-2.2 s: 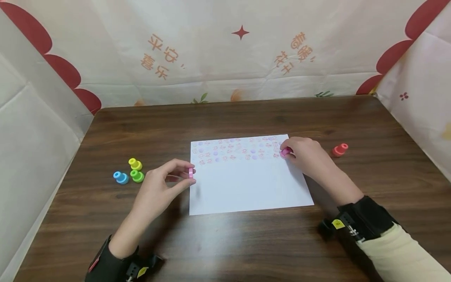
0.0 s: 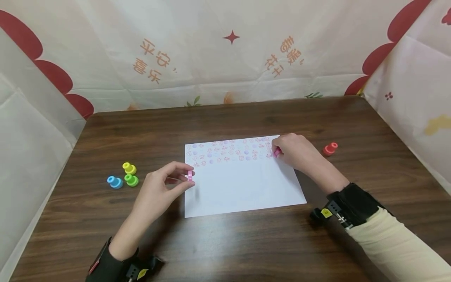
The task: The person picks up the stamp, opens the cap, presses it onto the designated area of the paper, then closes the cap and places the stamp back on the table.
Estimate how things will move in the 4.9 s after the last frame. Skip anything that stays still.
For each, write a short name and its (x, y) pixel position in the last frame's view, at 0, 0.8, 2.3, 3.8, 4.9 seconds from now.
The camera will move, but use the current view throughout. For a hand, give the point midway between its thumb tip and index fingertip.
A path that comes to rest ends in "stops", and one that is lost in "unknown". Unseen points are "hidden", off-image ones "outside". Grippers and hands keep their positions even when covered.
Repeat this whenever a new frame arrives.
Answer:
pink stamp: (278, 152) (276, 139) (232, 170) (224, 179) (146, 174)
pink stamp cap: (190, 175) (194, 176) (215, 177) (216, 181) (147, 179)
left hand: (200, 177) (204, 177) (226, 177) (227, 180) (159, 177)
right hand: (283, 154) (280, 144) (236, 174) (227, 182) (312, 147)

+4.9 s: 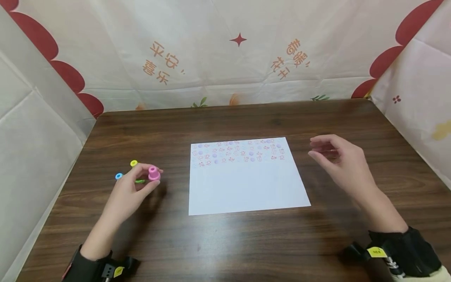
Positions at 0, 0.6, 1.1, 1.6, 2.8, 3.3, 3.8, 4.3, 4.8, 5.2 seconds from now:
pink stamp: (154, 172) (153, 184) (148, 190) (151, 190) hidden (150, 189) stops
pink stamp cap: (154, 177) (152, 189) (154, 193) (153, 194) hidden (153, 193) stops
red stamp: hidden hidden (338, 149) (337, 149) (305, 144) (264, 159) (243, 178) (265, 167) (293, 149) (298, 147)
red stamp cap: hidden hidden (332, 153) (333, 152) (297, 146) (257, 161) (234, 180) (213, 178) (199, 177) (199, 177)
left hand: (166, 176) (163, 186) (162, 191) (160, 191) (187, 174) (229, 177) (243, 182) (226, 180) (212, 179) (212, 180)
right hand: (317, 149) (334, 146) (344, 146) (344, 149) (314, 145) (272, 161) (251, 180) (271, 168) (302, 151) (306, 146)

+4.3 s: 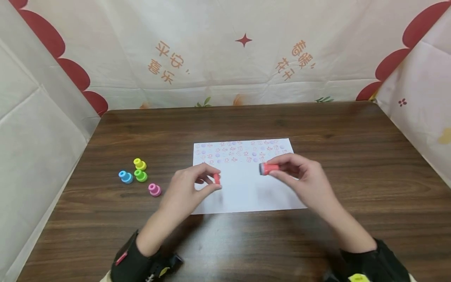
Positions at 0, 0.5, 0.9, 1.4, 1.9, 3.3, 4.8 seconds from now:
red stamp: (269, 168) (298, 151) (303, 150) (296, 151) (293, 154) (295, 145) (241, 176)
red stamp cap: (217, 179) (204, 177) (204, 178) (204, 178) (205, 177) (216, 180) (230, 178)
left hand: (229, 180) (216, 179) (215, 180) (215, 180) (216, 179) (227, 181) (242, 180)
right hand: (275, 170) (306, 153) (310, 148) (301, 154) (298, 157) (299, 148) (245, 179)

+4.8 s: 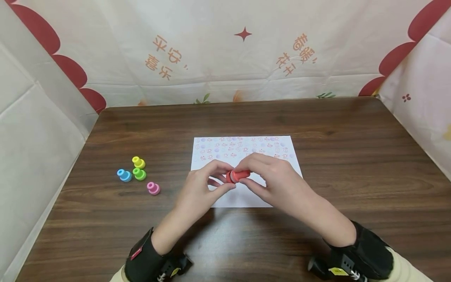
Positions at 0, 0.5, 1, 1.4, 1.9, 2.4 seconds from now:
red stamp: (240, 175) (239, 176) (234, 172) (215, 164) (168, 153) (130, 166)
red stamp cap: (229, 177) (231, 179) (226, 175) (209, 168) (166, 159) (132, 171)
left hand: (242, 179) (243, 180) (237, 177) (220, 169) (176, 158) (141, 169)
right hand: (245, 178) (243, 179) (244, 176) (253, 172) (267, 168) (281, 167)

